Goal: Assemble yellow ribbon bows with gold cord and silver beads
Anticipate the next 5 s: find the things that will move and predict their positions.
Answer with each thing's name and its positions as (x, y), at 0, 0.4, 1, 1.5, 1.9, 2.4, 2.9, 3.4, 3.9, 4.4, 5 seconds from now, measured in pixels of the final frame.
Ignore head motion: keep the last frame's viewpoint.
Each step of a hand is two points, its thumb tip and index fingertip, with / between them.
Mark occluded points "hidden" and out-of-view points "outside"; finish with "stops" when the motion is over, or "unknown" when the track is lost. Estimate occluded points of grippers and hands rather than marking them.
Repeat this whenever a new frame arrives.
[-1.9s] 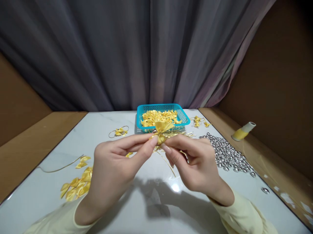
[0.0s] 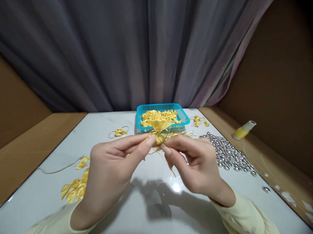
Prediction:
left hand: (151, 141)/(156, 139) (152, 141)/(156, 139) (153, 141)/(155, 139) (156, 141)/(156, 138) (155, 142)/(153, 136) (157, 142)/(162, 150) (154, 143)/(156, 144) (151, 145)/(153, 145) (154, 138)/(155, 137) (155, 133)/(156, 140) (157, 135)/(157, 142)
right hand: (165, 149)/(163, 161) (167, 149)/(165, 158) (166, 149)/(165, 160) (172, 150)/(168, 159) (173, 145)/(169, 155) (173, 150)/(171, 160) (172, 152)/(172, 161) (169, 152)/(170, 163) (169, 145)/(171, 157) (170, 143)/(170, 153) (175, 145)/(169, 153)

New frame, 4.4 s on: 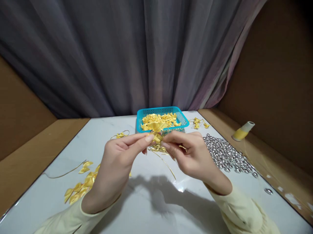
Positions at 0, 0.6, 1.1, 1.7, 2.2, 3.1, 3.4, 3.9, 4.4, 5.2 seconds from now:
yellow ribbon bow with gold cord loop and silver bead: (157, 133) (159, 135) (160, 136) (155, 134) (157, 134) (167, 166) (165, 178) (166, 183) (165, 178) (170, 189)
left hand: (152, 136)/(153, 143) (154, 138)/(154, 144) (155, 144)/(156, 140) (148, 142)/(150, 138) (149, 145)/(154, 141) (158, 169)/(160, 187) (154, 175)/(155, 191) (155, 182)/(147, 199) (154, 179)/(159, 194) (159, 189)/(162, 202)
right hand: (166, 145)/(166, 155) (172, 147)/(165, 155) (169, 145)/(165, 155) (162, 148)/(163, 158) (161, 144)/(163, 155) (162, 155)/(171, 162) (157, 169)/(171, 173) (160, 167)/(174, 173) (166, 157)/(176, 163) (171, 145)/(187, 154)

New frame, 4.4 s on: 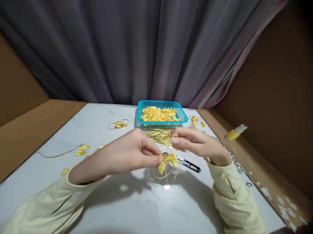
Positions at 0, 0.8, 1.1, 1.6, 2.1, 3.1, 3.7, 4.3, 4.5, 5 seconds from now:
yellow ribbon bow with gold cord loop and silver bead: (168, 162) (171, 172) (171, 173) (174, 173) (175, 174) (175, 187) (174, 189) (177, 184) (177, 182) (178, 166)
sewing needle with yellow thread: hidden (177, 135) (183, 126) (194, 123) (205, 118) (198, 114) (191, 112) (198, 112) (208, 112) (258, 149)
left hand: (158, 162)/(162, 175) (162, 172)/(162, 183) (160, 174)/(163, 186) (161, 173)/(151, 179) (162, 173)/(152, 179) (171, 187)/(170, 200) (164, 189)/(158, 205) (170, 183)/(171, 192) (169, 181)/(171, 190) (175, 167)/(172, 174)
right hand: (172, 143)/(179, 150) (177, 133)/(190, 143) (182, 123)/(198, 139) (198, 119)/(212, 141) (208, 111)/(220, 136) (199, 106)/(211, 127) (192, 110)/(203, 124) (204, 100)/(197, 112) (215, 99)/(205, 112) (268, 128)/(253, 140)

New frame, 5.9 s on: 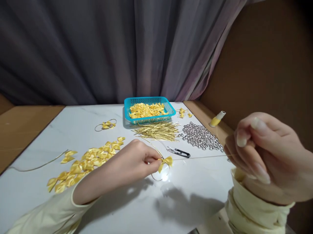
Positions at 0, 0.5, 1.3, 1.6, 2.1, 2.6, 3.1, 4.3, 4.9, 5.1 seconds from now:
yellow ribbon bow with gold cord loop and silver bead: (165, 162) (169, 151) (171, 151) (173, 151) (177, 152) (175, 151) (166, 141) (173, 151) (177, 167) (178, 162)
sewing needle with yellow thread: (227, 155) (201, 179) (167, 161) (168, 160) (179, 164) (192, 169) (209, 175) (192, 158) hidden hidden
left hand: (156, 164)/(146, 176) (161, 154)/(163, 157) (163, 155)/(165, 158) (166, 156)/(168, 160) (174, 156)/(175, 162) (170, 154)/(172, 159) (160, 145)/(161, 146) (171, 152)/(171, 152) (174, 153)/(175, 160) (172, 145)/(170, 157)
right hand: (251, 122)/(246, 142) (211, 184)/(199, 175) (170, 165)/(166, 167) (171, 164)/(167, 166) (172, 162)/(168, 166) (178, 163)/(173, 163) (223, 179)/(222, 182) (196, 159)/(193, 164) (183, 161)/(180, 166) (186, 159)/(183, 164)

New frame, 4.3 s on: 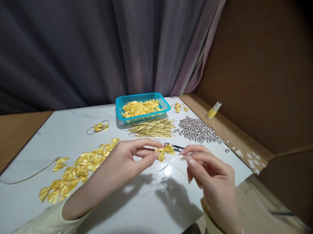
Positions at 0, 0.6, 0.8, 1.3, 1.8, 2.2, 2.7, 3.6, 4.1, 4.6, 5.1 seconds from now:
yellow ribbon bow with gold cord loop and silver bead: (164, 151) (168, 169) (169, 163) (169, 154) (169, 156) (168, 155) (171, 158) (166, 158) (167, 163) (169, 170) (169, 156)
sewing needle with yellow thread: (183, 158) hidden hidden hidden hidden hidden hidden (256, 155) (262, 146) (273, 145) (243, 146)
left hand: (161, 153)/(162, 153) (165, 154)/(166, 160) (161, 146)/(161, 158) (175, 172)/(176, 194) (162, 161)/(156, 174) (167, 146)/(163, 169) (165, 156)/(162, 171) (159, 153)/(154, 172) (159, 158)/(155, 176) (160, 164)/(157, 182) (162, 154)/(169, 149)
right hand: (188, 159)/(185, 165) (174, 162)/(172, 168) (178, 159)/(175, 165) (179, 162)/(176, 159) (181, 165)/(177, 162) (180, 162)/(175, 159) (179, 162)/(175, 160) (263, 155)/(258, 158) (272, 142)/(273, 150) (277, 138)/(280, 147) (246, 141)/(244, 150)

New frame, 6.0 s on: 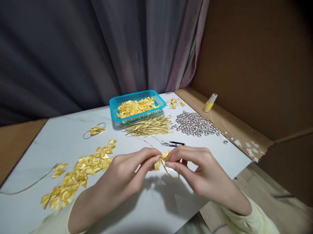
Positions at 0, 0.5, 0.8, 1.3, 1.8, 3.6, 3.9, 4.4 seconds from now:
yellow ribbon bow with gold cord loop and silver bead: (162, 159) (163, 172) (162, 169) (160, 172) (161, 174) (164, 168) (162, 168) (158, 152)
sewing needle with yellow thread: hidden hidden hidden hidden hidden (211, 178) (184, 161) (190, 87)
left hand: (155, 159)/(161, 160) (155, 165)/(161, 171) (160, 161)/(163, 169) (164, 176)/(162, 188) (161, 174)/(165, 192) (143, 186)/(166, 176) (148, 179)/(160, 177) (152, 150)/(155, 177)
right hand: (169, 164)/(168, 174) (173, 168)/(171, 180) (180, 169)/(174, 181) (180, 174)/(172, 185) (178, 174)/(172, 185) (226, 179)/(221, 179) (194, 166)/(189, 164) (197, 102)/(194, 90)

